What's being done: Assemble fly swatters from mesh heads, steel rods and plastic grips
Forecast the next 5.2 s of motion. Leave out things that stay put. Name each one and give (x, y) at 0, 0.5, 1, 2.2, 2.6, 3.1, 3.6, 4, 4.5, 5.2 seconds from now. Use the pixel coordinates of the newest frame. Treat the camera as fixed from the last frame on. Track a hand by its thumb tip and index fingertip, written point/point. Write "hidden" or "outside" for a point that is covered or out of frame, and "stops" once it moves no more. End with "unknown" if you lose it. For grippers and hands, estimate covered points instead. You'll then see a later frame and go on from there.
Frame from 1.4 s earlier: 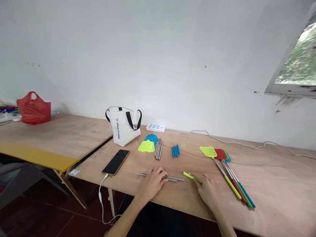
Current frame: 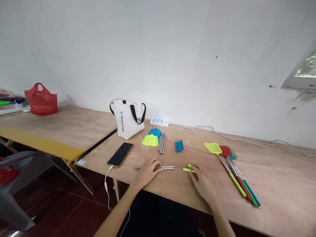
steel telescopic rod: (154, 169) (154, 168) (156, 169) (156, 170) (152, 165) (152, 167) (152, 165) (152, 165) (153, 165) (162, 167)
steel telescopic rod: (155, 167) (155, 167) (157, 166) (157, 168) (157, 169) (159, 171) (158, 169) (156, 171) (157, 171) (162, 169)
yellow-green plastic grip: (190, 170) (189, 171) (189, 169) (177, 173) (173, 162) (173, 164) (174, 165) (174, 165) (173, 164) (182, 171)
yellow-green plastic grip: (194, 169) (193, 168) hidden (199, 182) (196, 180) (192, 175) (185, 174) (180, 173) (178, 173) (183, 174)
left hand: (162, 170)/(161, 168) (161, 169)/(160, 168) (163, 167)/(163, 169) (169, 172)/(171, 171) (161, 164)/(165, 166) (166, 171)/(166, 171) (166, 170)/(165, 170) (167, 172)/(167, 173) (166, 173)/(168, 165) (160, 169)/(165, 168)
right hand: (191, 173)/(188, 169) (191, 173)/(187, 169) (190, 171)/(186, 168) (179, 175)/(174, 171) (183, 172)/(180, 166) (198, 177)/(197, 178) (189, 174)/(188, 176) (185, 174)/(183, 175) (182, 173)/(181, 174) (186, 173)/(181, 174)

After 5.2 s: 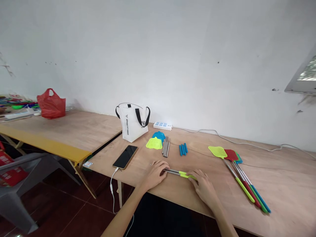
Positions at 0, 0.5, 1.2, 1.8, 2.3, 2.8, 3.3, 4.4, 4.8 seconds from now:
steel telescopic rod: (167, 170) (173, 167) (171, 167) (173, 167) (173, 167) (173, 167) (173, 167) (174, 169) (181, 171)
steel telescopic rod: (167, 171) (173, 169) (171, 168) (173, 169) (173, 169) (173, 169) (173, 169) (173, 180) (181, 173)
yellow-green plastic grip: (187, 174) (194, 172) (192, 172) (195, 172) (195, 172) (195, 172) (195, 172) (198, 176) (209, 184)
yellow-green plastic grip: (188, 176) (194, 175) (192, 174) (195, 174) (195, 174) (195, 174) (195, 174) (205, 184) (209, 188)
yellow-green mesh swatter head: (155, 143) (155, 143) (155, 143) (155, 143) (155, 143) (155, 141) (146, 158) (156, 155) (158, 156)
yellow-green mesh swatter head: (153, 145) (153, 145) (153, 145) (153, 145) (153, 145) (154, 142) (144, 160) (140, 161) (140, 161)
left hand: (164, 171)/(169, 171) (162, 166)/(166, 166) (162, 166)/(166, 165) (162, 167)/(163, 166) (159, 154)/(155, 147) (160, 146)/(151, 138) (146, 166)/(143, 153) (156, 152)/(155, 150) (158, 155)/(159, 150)
right hand: (191, 176)/(186, 177) (195, 175)/(192, 175) (196, 176)/(190, 169) (195, 175)/(191, 172) (198, 175)/(192, 171) (198, 175)/(191, 171) (198, 175)/(192, 172) (185, 178)/(180, 174) (189, 174)/(190, 177)

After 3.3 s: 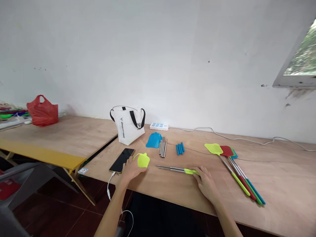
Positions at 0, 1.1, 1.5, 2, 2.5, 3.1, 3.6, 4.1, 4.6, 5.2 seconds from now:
steel telescopic rod: (170, 167) (171, 169) (178, 171) (184, 166) (181, 168) (186, 175) (190, 177) (182, 172) (173, 165) (173, 165)
steel telescopic rod: (171, 170) (171, 181) (179, 173) (182, 173) (181, 173) (186, 178) (187, 180) (183, 177) (179, 174) (178, 175)
yellow-green plastic grip: (192, 171) (195, 175) (206, 182) (212, 188) (209, 186) (215, 185) (217, 185) (208, 180) (195, 168) (195, 168)
yellow-green plastic grip: (192, 173) (202, 182) (206, 186) (208, 190) (208, 194) stops
yellow-green mesh swatter head: (143, 160) (149, 156) (150, 158) (150, 159) (150, 159) (157, 166) (159, 169) (152, 164) (148, 162) (146, 163)
yellow-green mesh swatter head: (141, 162) (135, 164) (135, 164) (135, 164) (135, 164) (135, 164) (135, 164) (135, 164) (135, 164) (137, 169)
left hand: (144, 168)/(140, 155) (152, 154)/(152, 152) (154, 156)/(155, 151) (154, 155)/(154, 149) (154, 154)/(154, 148) (162, 160)/(160, 155) (167, 165)/(162, 159) (160, 160)/(156, 154) (149, 165)/(148, 154) (140, 169)/(135, 160)
right hand: (195, 174)/(190, 171) (182, 177)/(177, 174) (186, 174)/(187, 177) (189, 172)/(189, 173) (187, 174)/(182, 167) (184, 176)/(179, 170) (188, 176)/(181, 174) (184, 174)/(180, 170) (182, 176)/(181, 175) (183, 176)/(181, 178)

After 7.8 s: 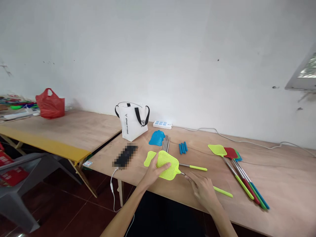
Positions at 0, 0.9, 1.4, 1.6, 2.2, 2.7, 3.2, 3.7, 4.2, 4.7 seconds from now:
steel telescopic rod: (196, 180) (176, 168) (176, 166) (176, 166) (176, 166) (176, 166) (176, 166) (175, 168) stops
yellow-green plastic grip: (223, 192) (196, 171) (196, 171) (196, 171) (196, 171) (196, 171) (196, 171) (196, 173) (195, 173) (196, 176)
yellow-green mesh swatter head: (167, 165) (153, 164) (155, 161) (155, 161) (155, 161) (155, 161) (155, 161) (153, 163) stops
left hand: (171, 163)/(168, 157) (153, 162)/(152, 157) (153, 158)/(155, 154) (153, 159)/(154, 155) (153, 159)/(153, 152) (153, 159)/(153, 154) (153, 159)/(155, 154) (151, 159)/(153, 153) stops
right hand: (189, 177)/(183, 178) (199, 172)/(198, 172) (199, 173)/(198, 171) (199, 173)/(198, 170) (199, 172)/(198, 170) (199, 173)/(198, 170) (199, 172)/(198, 170) (200, 173)/(198, 169) (196, 175)/(196, 173) (197, 173)/(197, 173)

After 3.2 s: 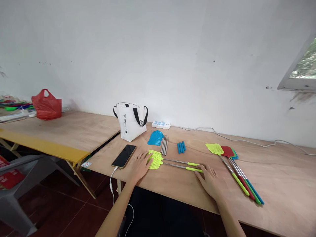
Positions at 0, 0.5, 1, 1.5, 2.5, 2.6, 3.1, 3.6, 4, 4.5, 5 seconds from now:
steel telescopic rod: (174, 166) (173, 167) (173, 167) (174, 169) (173, 168) (173, 168) (173, 168) (173, 168) (174, 167) (176, 168) (183, 164)
yellow-green plastic grip: (195, 170) (194, 171) (193, 171) (194, 174) (194, 174) (194, 174) (194, 174) (195, 174) (195, 171) (211, 177) hidden
yellow-green mesh swatter head: (154, 161) (152, 163) (152, 163) (152, 164) (152, 163) (152, 163) (152, 163) (152, 164) (148, 163) (145, 160) (132, 155)
left hand: (152, 159)/(153, 154) (150, 159)/(152, 153) (150, 158)/(152, 154) (150, 158)/(150, 154) (150, 150)/(153, 156) (150, 150)/(154, 159) (151, 152)/(157, 153) (160, 163)/(162, 157) (168, 166)/(167, 168) (167, 165)/(166, 168) (157, 159)/(157, 162)
right hand: (197, 171)/(196, 169) (198, 172)/(196, 168) (194, 173)/(195, 172) (195, 171)/(195, 171) (209, 173)/(209, 175) (208, 168)/(211, 173) (218, 172)/(225, 182) (195, 171)/(194, 171) (191, 171)/(188, 171) (193, 173)/(190, 173) (217, 170)/(215, 173)

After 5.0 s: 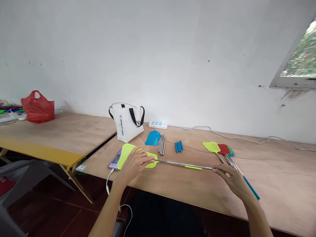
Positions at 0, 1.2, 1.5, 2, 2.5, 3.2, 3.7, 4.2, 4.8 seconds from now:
steel telescopic rod: (172, 164) (172, 164) (172, 164) (172, 164) (172, 164) (172, 164) (173, 165) (183, 155) (176, 168)
steel telescopic rod: (180, 164) (176, 169) (183, 165) (183, 167) (177, 172) (173, 174) (171, 175) stops
yellow-green plastic grip: (194, 168) (194, 168) (194, 168) (194, 168) (194, 168) (194, 168) (195, 170) (205, 161) (205, 174)
yellow-green plastic grip: hidden (213, 176) (212, 175) (209, 174) (207, 173) (198, 179) (192, 179) stops
yellow-green mesh swatter head: (151, 160) (151, 160) (151, 160) (151, 160) (151, 160) (151, 160) (151, 159) (157, 147) (142, 160)
yellow-green mesh swatter head: (128, 156) (143, 161) (132, 158) (132, 156) (148, 168) (147, 169) (149, 172) (149, 172) hidden
left hand: (154, 160)/(155, 162) (169, 168)/(168, 169) (157, 162)/(157, 165) (159, 163)/(158, 163) (177, 170)/(173, 173) (174, 176)/(173, 174) (163, 173)/(161, 174) (164, 168)/(168, 164) (168, 165)/(166, 168)
right hand: (214, 168)/(212, 171) (192, 172)/(188, 174) (217, 171)/(215, 172) (215, 172)/(216, 178) (189, 169)/(186, 172) (179, 171)/(179, 175) (193, 168)/(192, 171) (205, 162)/(204, 163) (189, 171)/(186, 172)

